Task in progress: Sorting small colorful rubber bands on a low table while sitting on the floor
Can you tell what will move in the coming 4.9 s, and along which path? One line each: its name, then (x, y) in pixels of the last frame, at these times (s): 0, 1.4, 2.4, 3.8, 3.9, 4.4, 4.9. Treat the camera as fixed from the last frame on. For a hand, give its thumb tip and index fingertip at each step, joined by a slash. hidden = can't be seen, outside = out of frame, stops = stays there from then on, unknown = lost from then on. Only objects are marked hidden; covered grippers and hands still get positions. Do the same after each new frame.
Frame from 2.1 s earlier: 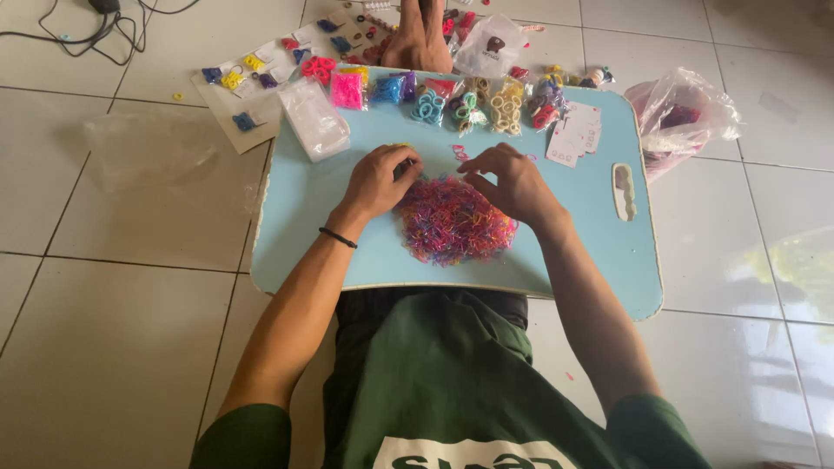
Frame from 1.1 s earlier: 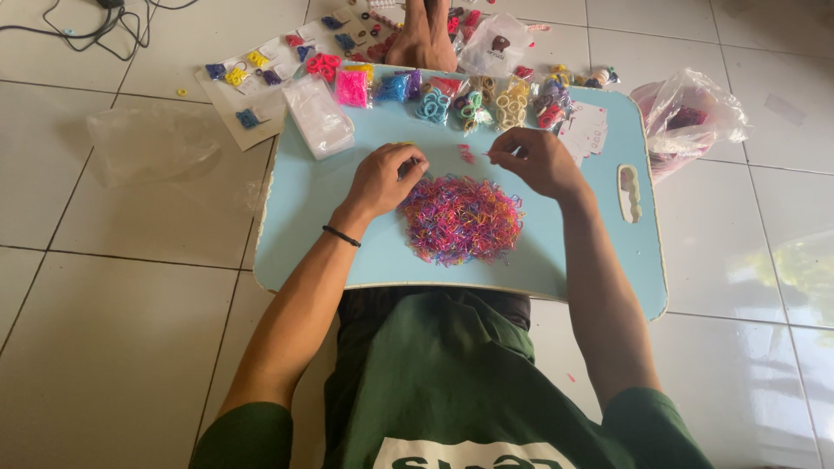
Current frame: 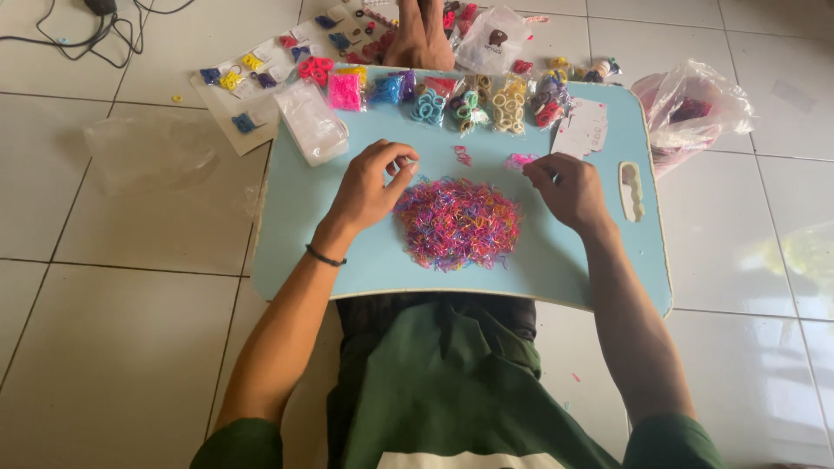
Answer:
left hand: (413, 166)/(415, 160) (296, 336)/(323, 393) (149, 293)/(186, 311) (437, 187)/(443, 178) (437, 187)/(441, 179) (436, 176)/(440, 170) (436, 179)/(435, 176)
right hand: (528, 167)/(529, 170) (549, 320)/(542, 378) (739, 327)/(721, 352) (535, 122)/(528, 136) stops

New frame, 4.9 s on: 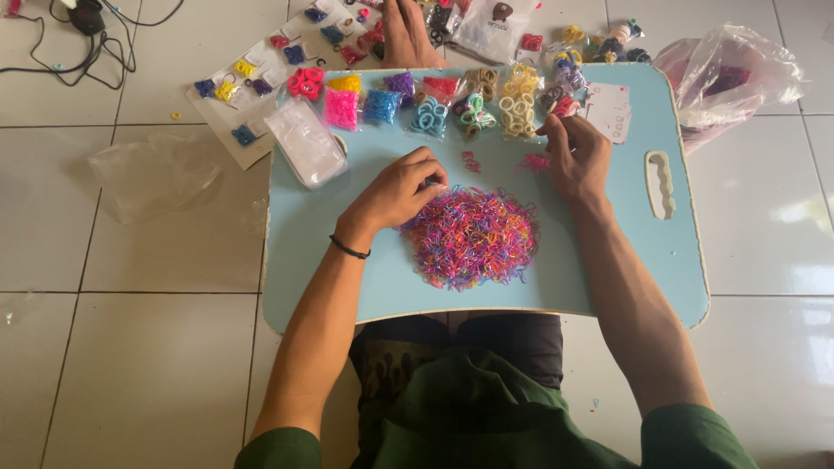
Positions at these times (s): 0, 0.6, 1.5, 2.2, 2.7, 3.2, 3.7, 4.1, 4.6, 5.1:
small pink rubber band: hidden (473, 192) (473, 175) (472, 178) (518, 149) (538, 150) hidden hidden hidden hidden
small pink rubber band: hidden hidden hidden hidden hidden hidden hidden hidden (482, 190) (523, 161)
left hand: (442, 189)/(441, 185) (467, 185)/(470, 182) (463, 175)/(467, 170) (467, 177)/(478, 172) (460, 170)/(469, 157) (448, 163)/(455, 154) (456, 181)/(464, 176) (459, 194)/(460, 189) (466, 181)/(468, 180) (459, 173)/(459, 171)
right hand: (550, 116)/(541, 134) (474, 198)/(480, 186) (478, 184)/(482, 173) (478, 182)/(482, 174) (516, 146)/(519, 140) (545, 150)/(544, 143) (519, 176)/(514, 169) (502, 190)/(496, 180) (489, 193)/(485, 181) (528, 158)/(528, 153)

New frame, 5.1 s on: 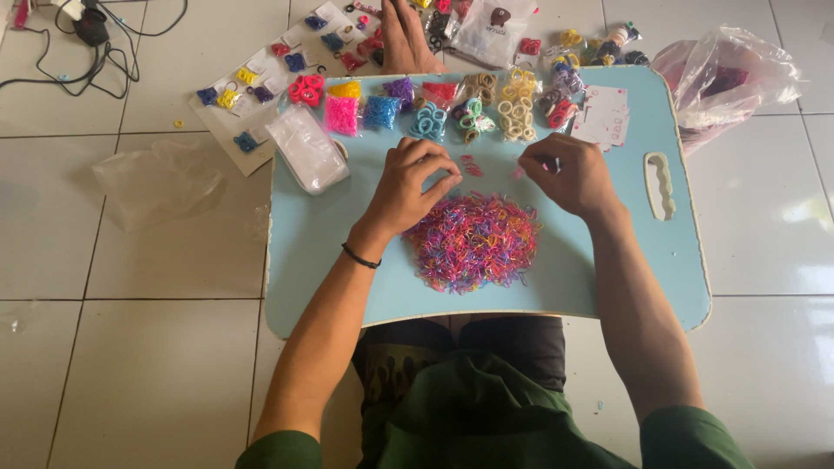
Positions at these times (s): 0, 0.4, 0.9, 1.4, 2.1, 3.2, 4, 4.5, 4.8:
left hand: (456, 177)/(457, 175) (445, 175)/(445, 176) (470, 185)/(476, 169) (497, 207)/(509, 196) (463, 164)/(467, 162) (433, 195)/(439, 193) (438, 196)/(439, 195) (456, 199)/(456, 198) (461, 189)/(460, 188)
right hand: (525, 161)/(525, 157) (547, 153)/(551, 155) (478, 193)/(486, 196) (448, 245)/(466, 242) (493, 183)/(505, 190) (514, 155)/(526, 174) (504, 165)/(511, 179) (465, 208)/(466, 193) (481, 191)/(478, 186)

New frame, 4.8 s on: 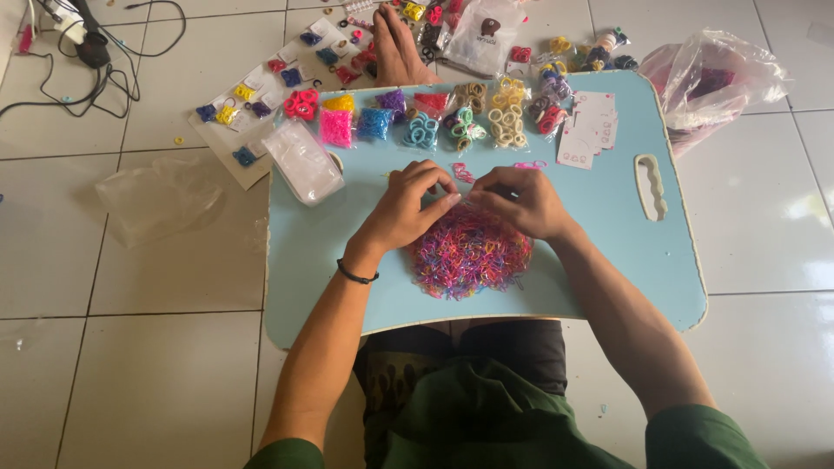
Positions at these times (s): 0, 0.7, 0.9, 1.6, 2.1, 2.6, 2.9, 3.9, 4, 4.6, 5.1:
small pink rubber band: (465, 195) (522, 170) hidden hidden hidden hidden hidden hidden hidden hidden hidden
left hand: (454, 195)/(454, 194) (435, 182)/(436, 181) (435, 181)/(436, 181) (439, 183)/(441, 182) (443, 185)/(445, 181) (459, 196)/(463, 193) (455, 206)/(451, 205) (458, 206)/(455, 207) (456, 207)/(453, 207) (463, 207)/(458, 198) (460, 204)/(458, 196)
right hand: (475, 197)/(472, 191) (527, 169)/(539, 170) (535, 163)/(542, 168) (482, 199)/(477, 191) (475, 196)/(475, 191) (472, 196)/(471, 191) (482, 197)/(482, 189) (481, 179)/(481, 172) (480, 181)/(480, 174) stops

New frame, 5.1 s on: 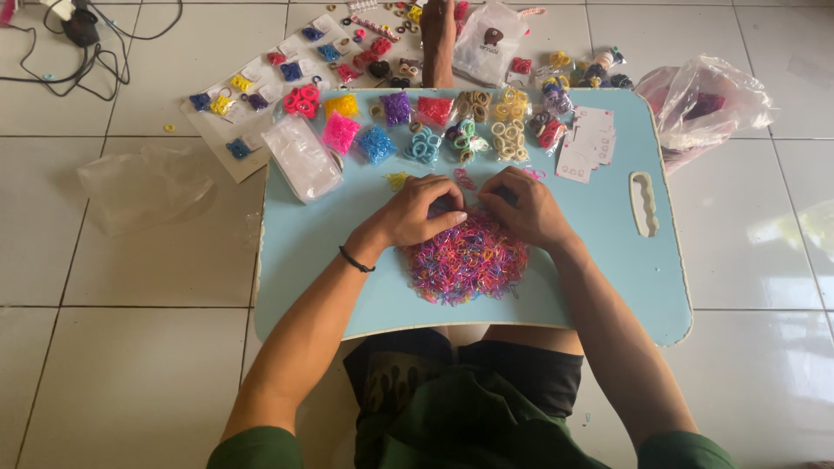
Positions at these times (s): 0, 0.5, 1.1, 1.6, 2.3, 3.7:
left hand: (463, 216)/(461, 209) (450, 188)/(453, 185) (387, 222)/(389, 212) (434, 249)/(432, 219) (295, 186)/(306, 177) (253, 290)/(269, 292)
right hand: (482, 198)/(483, 193) (483, 199)/(484, 193) (483, 200)/(484, 194) (485, 201)/(485, 195) (513, 176)/(512, 173) (507, 181)/(507, 177)

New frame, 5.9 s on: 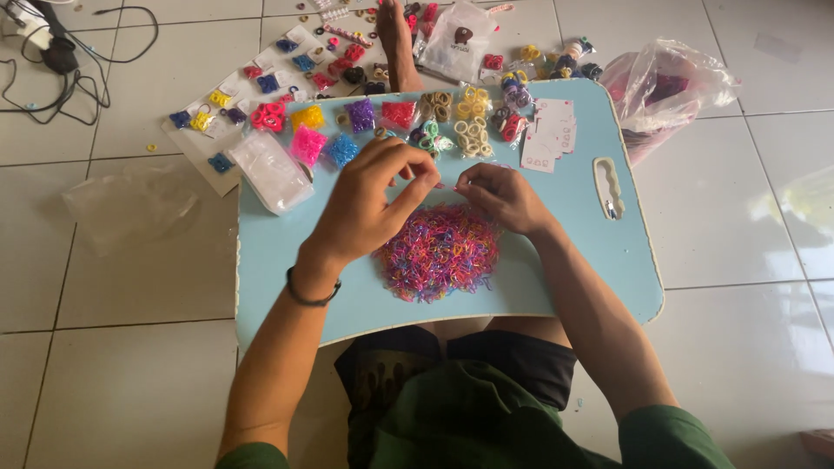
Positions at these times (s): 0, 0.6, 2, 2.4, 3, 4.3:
small pink rubber band: hidden hidden hidden hidden (440, 203) (498, 161)
left hand: (432, 181)/(432, 185) (446, 193)/(448, 191) (428, 203)/(433, 202) (429, 200)/(435, 200) (433, 201)/(434, 200) (434, 194)/(417, 213)
right hand: (461, 190)/(459, 193) (457, 195)/(451, 194) (460, 207)/(460, 199) (461, 207)/(458, 200) (446, 206)/(442, 199) (504, 157)/(501, 160)

